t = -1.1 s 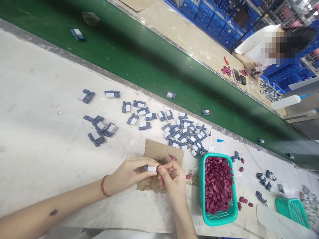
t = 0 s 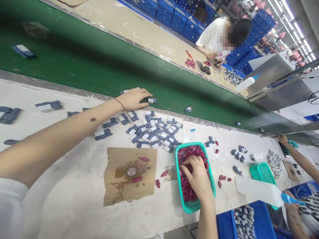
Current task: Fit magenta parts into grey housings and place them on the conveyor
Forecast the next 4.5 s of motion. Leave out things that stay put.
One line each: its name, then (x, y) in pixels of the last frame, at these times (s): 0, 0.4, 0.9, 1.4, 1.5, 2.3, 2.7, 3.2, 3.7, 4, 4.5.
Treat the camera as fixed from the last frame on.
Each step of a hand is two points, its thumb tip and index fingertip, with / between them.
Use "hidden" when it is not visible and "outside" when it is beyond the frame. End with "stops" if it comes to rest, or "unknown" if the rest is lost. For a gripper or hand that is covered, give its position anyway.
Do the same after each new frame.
grey housing: (151, 100) (153, 96) (111, 156) (89, 163) (86, 163) (96, 168) (94, 170) (101, 172) (90, 85) (97, 87) (109, 90)
grey housing: (23, 51) (23, 51) (23, 51) (23, 51) (23, 51) (23, 51) (23, 51) (23, 51) (23, 51) (23, 51) (47, 95)
magenta part: hidden (190, 166) (157, 174) (144, 172) (141, 171) (119, 168) (108, 168) (112, 170) (106, 87) hidden hidden
left hand: (149, 102)/(151, 96) (152, 98)/(155, 99) (127, 160)/(129, 159) (114, 166)/(118, 159) (113, 165)/(118, 157) (111, 164)/(123, 169) (111, 166)/(117, 176) (115, 170)/(118, 180) (104, 90)/(104, 83) (125, 89)/(127, 80) (141, 86)/(144, 86)
right hand: (183, 163)/(182, 168) (190, 163)/(185, 164) (165, 161)/(166, 168) (127, 168)/(127, 178) (126, 168)/(127, 177) (130, 159)/(134, 170) (121, 159)/(123, 170) (121, 163)/(124, 173) (187, 163)/(181, 159) (183, 163)/(180, 165) (184, 165)/(185, 167)

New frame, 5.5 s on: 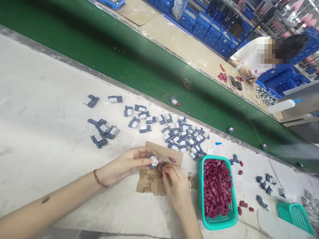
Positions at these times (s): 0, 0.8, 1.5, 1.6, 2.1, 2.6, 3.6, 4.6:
grey housing: (154, 162) (153, 168) (155, 173) (156, 174) (163, 180) (167, 113) (185, 101) (185, 101)
grey housing: (141, 108) (141, 108) (141, 108) (141, 108) (141, 108) (141, 109) (143, 109) (150, 160)
magenta part: hidden (158, 167) (165, 176) (166, 177) (175, 184) (181, 120) (189, 104) (189, 104)
left hand: (155, 161)/(156, 154) (154, 170)/(158, 164) (158, 180)/(159, 170) (159, 180)/(159, 172) (161, 182)/(163, 178) (168, 112)/(165, 110) (149, 115)/(149, 110) (153, 161)/(150, 158)
right hand: (165, 172)/(157, 172) (164, 171)/(162, 171) (164, 177)/(163, 173) (164, 178)/(164, 172) (167, 182)/(162, 184) (210, 184)/(204, 180) (189, 171)/(183, 174) (164, 167)/(159, 176)

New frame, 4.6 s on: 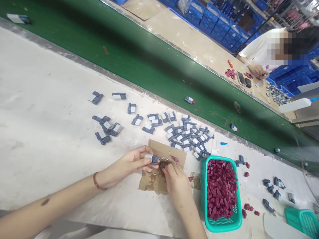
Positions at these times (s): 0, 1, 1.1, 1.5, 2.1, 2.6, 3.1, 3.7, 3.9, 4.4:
grey housing: (152, 159) (147, 162) (147, 167) (147, 169) (146, 170) (147, 173) (181, 167) (201, 103) stops
grey housing: (19, 19) (19, 19) (19, 19) (19, 19) (19, 19) (19, 19) (19, 19) (19, 19) (79, 56) (145, 97)
magenta part: hidden (168, 167) (167, 167) (157, 168) (152, 170) (155, 175) (194, 173) (205, 102) stops
left hand: (155, 161)/(152, 157) (152, 165)/(152, 171) (152, 169)/(152, 175) (153, 173)/(153, 177) (152, 169)/(148, 176) (155, 173)/(147, 179) (173, 164)/(171, 163) (167, 92)/(170, 86) (133, 76)/(129, 67) (139, 92)/(143, 91)
right hand: (165, 167)/(161, 175) (172, 166)/(171, 169) (171, 166)/(170, 169) (162, 169)/(160, 171) (158, 174)/(156, 176) (156, 179)/(150, 178) (200, 176)/(193, 171) (210, 174)/(206, 170) (210, 174)/(206, 168) (217, 177)/(214, 172)

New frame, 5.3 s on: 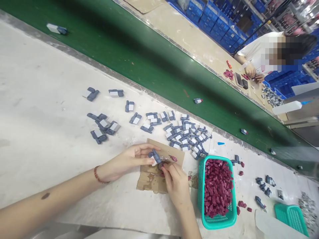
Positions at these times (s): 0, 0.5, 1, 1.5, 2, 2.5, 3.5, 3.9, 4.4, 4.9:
grey housing: (155, 157) (155, 161) (156, 166) (156, 167) (167, 179) (177, 130) (188, 97) stops
grey housing: (57, 29) (57, 29) (57, 29) (57, 29) (57, 29) (57, 29) (157, 100) (158, 159) (151, 158) (151, 166)
magenta part: (161, 165) (162, 165) (164, 165) (162, 167) (174, 179) (181, 128) (194, 97) stops
magenta part: hidden hidden hidden hidden hidden hidden (177, 172) (170, 169) (161, 166) (162, 169)
left hand: (158, 160)/(160, 151) (159, 163)/(159, 167) (157, 166)/(155, 174) (157, 169)/(153, 176) (158, 178)/(159, 179) (171, 127)/(167, 126) (154, 94)/(154, 99) (159, 157)/(160, 153) (156, 165)/(159, 159) (153, 167)/(155, 173)
right hand: (163, 168)/(158, 172) (166, 166)/(161, 173) (167, 163)/(165, 167) (162, 167)/(160, 170) (183, 177)/(177, 176) (218, 180)/(212, 177) (176, 169)/(172, 174) (164, 165)/(160, 173) (166, 162)/(162, 171) (168, 164)/(162, 170)

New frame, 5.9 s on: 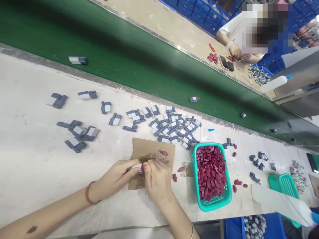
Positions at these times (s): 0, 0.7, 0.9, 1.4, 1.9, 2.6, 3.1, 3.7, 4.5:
grey housing: (136, 169) (149, 118) (147, 82) (215, 111) stops
grey housing: (78, 60) (78, 60) (78, 60) (100, 65) (116, 129) (127, 153) (133, 163) (130, 163) (147, 151)
magenta part: (143, 169) (163, 121) (156, 83) (159, 85) stops
magenta part: hidden hidden hidden (174, 170) hidden hidden (142, 161) (134, 162) (156, 151)
left hand: (143, 165)/(131, 177) (152, 117)/(148, 111) (149, 88)/(147, 82) (104, 68)/(106, 69) (132, 131)/(132, 128) (142, 158)/(145, 148) (138, 163)/(149, 160) (139, 165)/(143, 169) (141, 151)/(147, 141)
right hand: (146, 162)/(141, 175) (207, 165)/(206, 166) (210, 165)/(206, 165) (173, 162)/(171, 166) (152, 160)/(149, 167) (152, 159)/(147, 167) (156, 157)/(154, 161) (146, 158)/(144, 164) (208, 165)/(202, 163)

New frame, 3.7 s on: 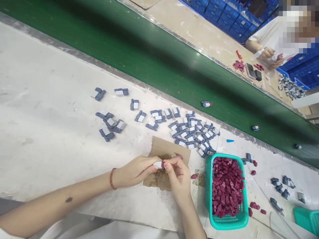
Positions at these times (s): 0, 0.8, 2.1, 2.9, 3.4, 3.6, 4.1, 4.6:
grey housing: (158, 165) (178, 156) (200, 102) stops
grey housing: (121, 92) (121, 92) (133, 97) (161, 159) (156, 162) (157, 164) (159, 164) (160, 164)
magenta part: (163, 165) (187, 159) (205, 101) stops
magenta part: hidden hidden (227, 188) (170, 169) (167, 165) (169, 162) (169, 162) (169, 164)
left hand: (158, 166)/(160, 171) (162, 153)/(168, 144) (138, 98)/(138, 99) (163, 160)/(164, 157) (160, 170)/(163, 162) (161, 163)/(160, 169) (158, 165)/(166, 160) (158, 164)/(168, 159)
right hand: (166, 161)/(163, 166) (227, 181)/(219, 177) (231, 187)/(221, 179) (172, 168)/(169, 169) (169, 166)/(165, 169) (169, 165)/(166, 170) (170, 163)/(168, 169) (173, 161)/(175, 165)

